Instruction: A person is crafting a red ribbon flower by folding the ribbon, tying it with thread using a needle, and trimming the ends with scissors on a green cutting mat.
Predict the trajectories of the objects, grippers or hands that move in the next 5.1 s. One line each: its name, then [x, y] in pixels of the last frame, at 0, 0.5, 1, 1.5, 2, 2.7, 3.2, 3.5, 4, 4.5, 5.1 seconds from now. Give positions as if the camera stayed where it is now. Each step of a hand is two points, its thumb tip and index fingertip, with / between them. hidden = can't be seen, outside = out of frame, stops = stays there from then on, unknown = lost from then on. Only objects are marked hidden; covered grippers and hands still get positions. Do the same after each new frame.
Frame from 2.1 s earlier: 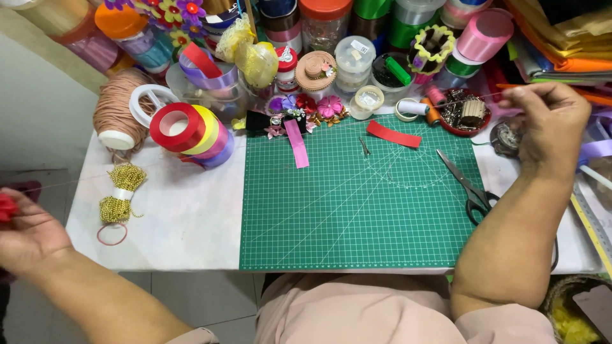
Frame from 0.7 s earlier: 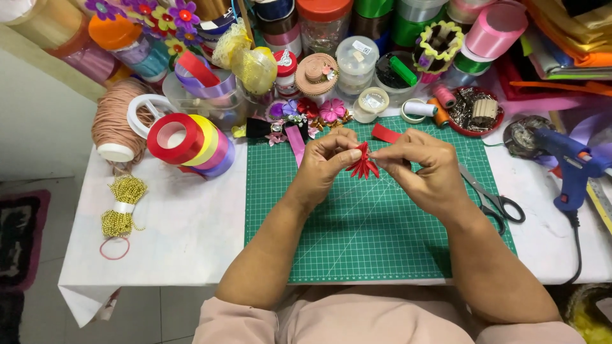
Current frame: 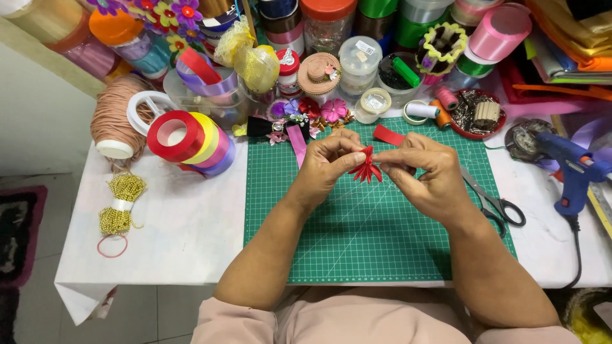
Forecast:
left hand: [366, 158]/[367, 154] [368, 160]/[368, 156] [368, 158]/[368, 154] [368, 156]/[368, 152] [370, 155]/[368, 151] [366, 154]/[364, 152] [366, 155]/[363, 154] [367, 153]/[365, 150] [363, 150]/[361, 150] [363, 152]/[360, 153] [363, 145]/[363, 147]
right hand: [385, 164]/[375, 157] [389, 163]/[375, 162] [389, 161]/[376, 162] [387, 159]/[374, 160] [387, 157]/[375, 159] [378, 160]/[370, 155] [381, 157]/[370, 156] [380, 156]/[371, 155] [374, 158]/[367, 153] [372, 158]/[367, 153] [371, 153]/[368, 136]

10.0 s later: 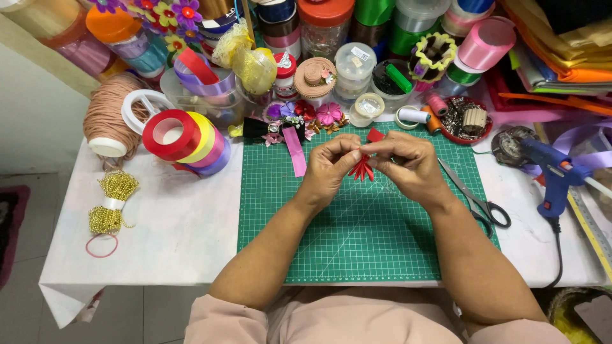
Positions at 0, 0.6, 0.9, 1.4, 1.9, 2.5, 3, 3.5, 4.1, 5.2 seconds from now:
red ribbon flower: [361, 167] [362, 168] [361, 167] [363, 167] [355, 158] [364, 159] [360, 158] [363, 156] [353, 157] [353, 156]
right hand: [366, 161]/[360, 149] [366, 161]/[361, 148] [367, 160]/[360, 147] [366, 162]/[361, 149] [367, 161]/[368, 137] [373, 144]/[368, 149] [371, 145]/[369, 151] [374, 143]/[371, 137] [358, 152]/[358, 154] [357, 147]/[359, 148]

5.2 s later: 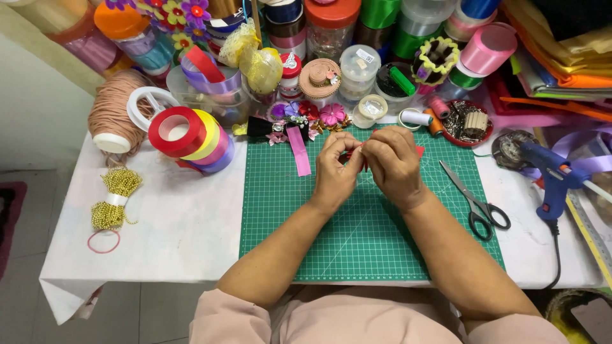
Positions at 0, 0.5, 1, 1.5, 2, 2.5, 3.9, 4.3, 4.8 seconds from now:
right hand: [363, 147]/[364, 148] [361, 144]/[360, 151] [361, 141]/[359, 147] [367, 141]/[365, 147] [373, 140]/[371, 145] [363, 143]/[362, 142] [365, 143]/[366, 150] stops

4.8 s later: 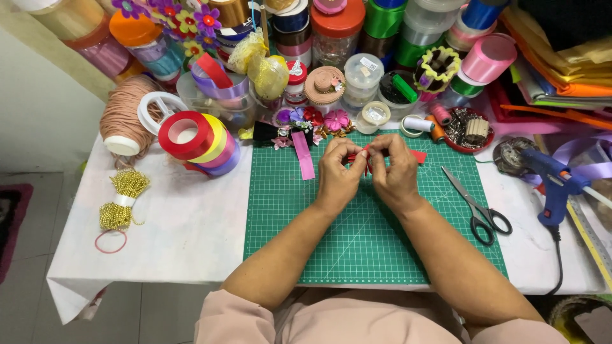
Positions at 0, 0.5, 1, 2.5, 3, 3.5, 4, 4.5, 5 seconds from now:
red ribbon flower: [365, 160] [367, 158] [362, 154] [289, 116] [281, 114] [306, 116] [359, 147] [372, 160] [372, 160]
left hand: [363, 152]/[362, 153] [365, 155]/[364, 157] [357, 146]/[357, 147] [280, 111]/[282, 114] [272, 108]/[273, 112] [298, 110]/[302, 108] [352, 141]/[353, 139] [375, 159]/[369, 141] [379, 164]/[369, 140]
right hand: [374, 145]/[374, 148] [386, 142]/[385, 145] [399, 138]/[401, 142] unknown

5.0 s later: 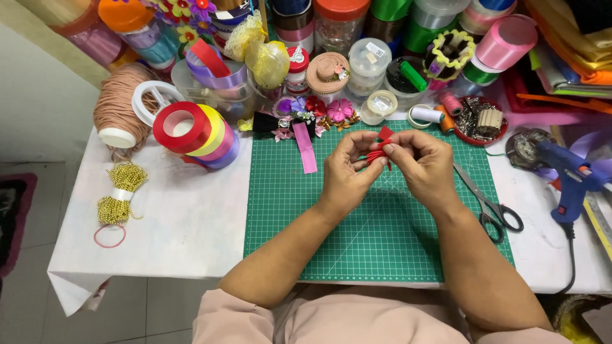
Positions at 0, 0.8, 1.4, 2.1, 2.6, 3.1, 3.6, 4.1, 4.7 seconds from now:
left hand: [386, 160]/[375, 134] [376, 145]/[377, 139] [379, 147]/[379, 139] [370, 141]/[371, 138] [369, 141]/[372, 140] [368, 142]/[371, 141] [370, 142]/[373, 142] [372, 143]/[375, 143] [384, 151]/[384, 137]
right hand: [383, 146]/[384, 143] [382, 148]/[381, 142] [382, 146]/[381, 145] [382, 149]/[381, 149] [390, 148]/[386, 153] [380, 147]/[379, 146] [381, 150]/[378, 155] [387, 149]/[384, 149] [384, 148]/[384, 147]

